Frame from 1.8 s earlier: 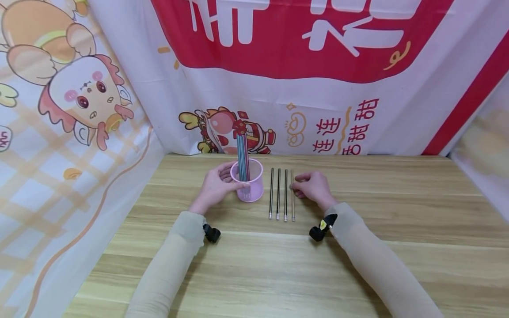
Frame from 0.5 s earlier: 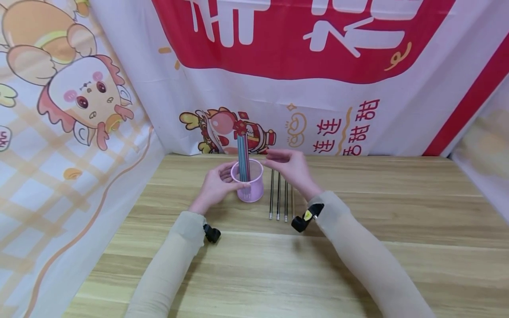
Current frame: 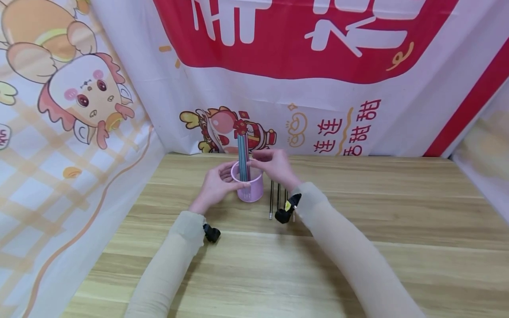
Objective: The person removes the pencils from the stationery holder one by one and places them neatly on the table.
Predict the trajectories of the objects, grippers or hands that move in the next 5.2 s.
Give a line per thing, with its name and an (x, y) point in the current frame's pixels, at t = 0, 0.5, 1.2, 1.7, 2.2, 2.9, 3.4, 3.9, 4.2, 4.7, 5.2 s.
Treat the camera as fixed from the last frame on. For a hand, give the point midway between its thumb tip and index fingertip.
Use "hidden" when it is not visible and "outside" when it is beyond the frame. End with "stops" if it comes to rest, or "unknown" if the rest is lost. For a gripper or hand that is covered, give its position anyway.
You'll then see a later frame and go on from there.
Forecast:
black pencil: hidden (249, 159) (253, 157) (256, 154) (260, 148) (277, 139) (291, 144) (300, 158) (303, 171) (305, 188) (303, 193)
right hand: (246, 158) (244, 158) (247, 157) (251, 154) (255, 146) (272, 136) (285, 140) (296, 150) (301, 160) (301, 175) (298, 181)

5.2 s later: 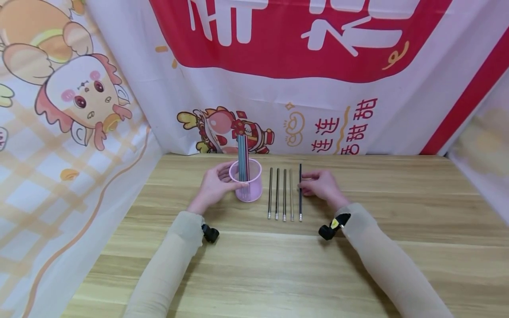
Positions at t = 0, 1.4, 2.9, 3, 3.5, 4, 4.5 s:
right hand: (296, 180) (295, 182) (255, 147) (251, 148) (244, 156) stops

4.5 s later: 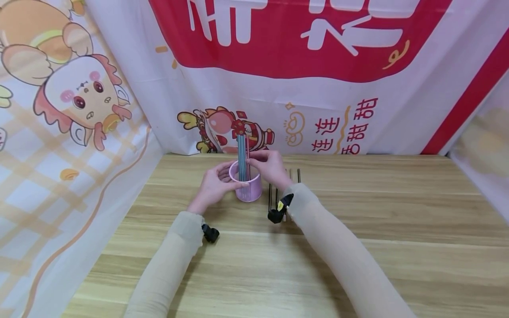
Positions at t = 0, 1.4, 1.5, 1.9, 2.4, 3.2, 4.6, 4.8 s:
red pencil: (248, 157) (258, 145) (259, 142) (272, 139) (293, 142) (310, 171) (311, 196) (311, 196)
right hand: (244, 157) (255, 136) (257, 134) (270, 131) (290, 135) (306, 157) (305, 183) (304, 183)

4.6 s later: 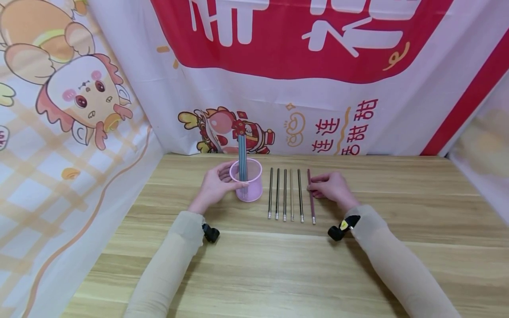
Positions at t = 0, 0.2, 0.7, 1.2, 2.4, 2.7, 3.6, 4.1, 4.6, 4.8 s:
red pencil: (311, 196) (311, 196) (311, 196) (310, 196) (308, 176) stops
right hand: (305, 183) (305, 184) (305, 184) (305, 183) (306, 163) (299, 159) (257, 157) (246, 156) stops

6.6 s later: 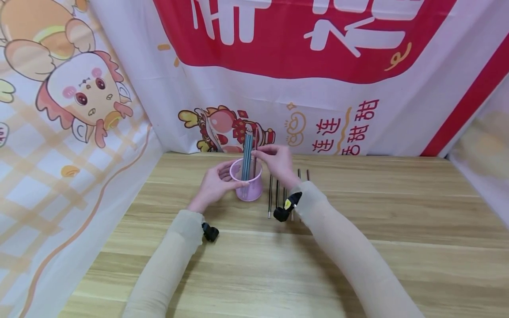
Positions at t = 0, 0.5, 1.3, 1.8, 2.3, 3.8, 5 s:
red pencil: (255, 154) (261, 144) (290, 134) (306, 140) (315, 153) (322, 195) (321, 197)
right hand: (250, 150) (256, 138) (284, 130) (300, 136) (309, 146) (314, 184) (314, 184)

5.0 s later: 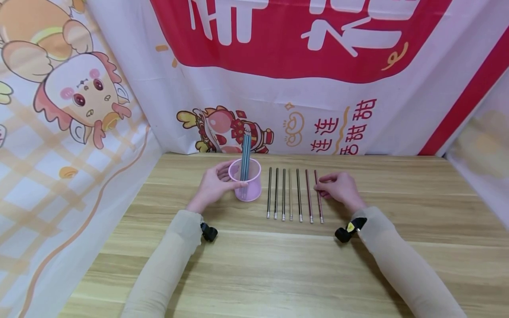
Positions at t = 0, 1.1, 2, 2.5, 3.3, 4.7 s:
teal pencil: hidden hidden hidden (248, 157) (250, 157) (288, 140)
right hand: (313, 184) (285, 145) (248, 155) (243, 153) (247, 149) (290, 127)

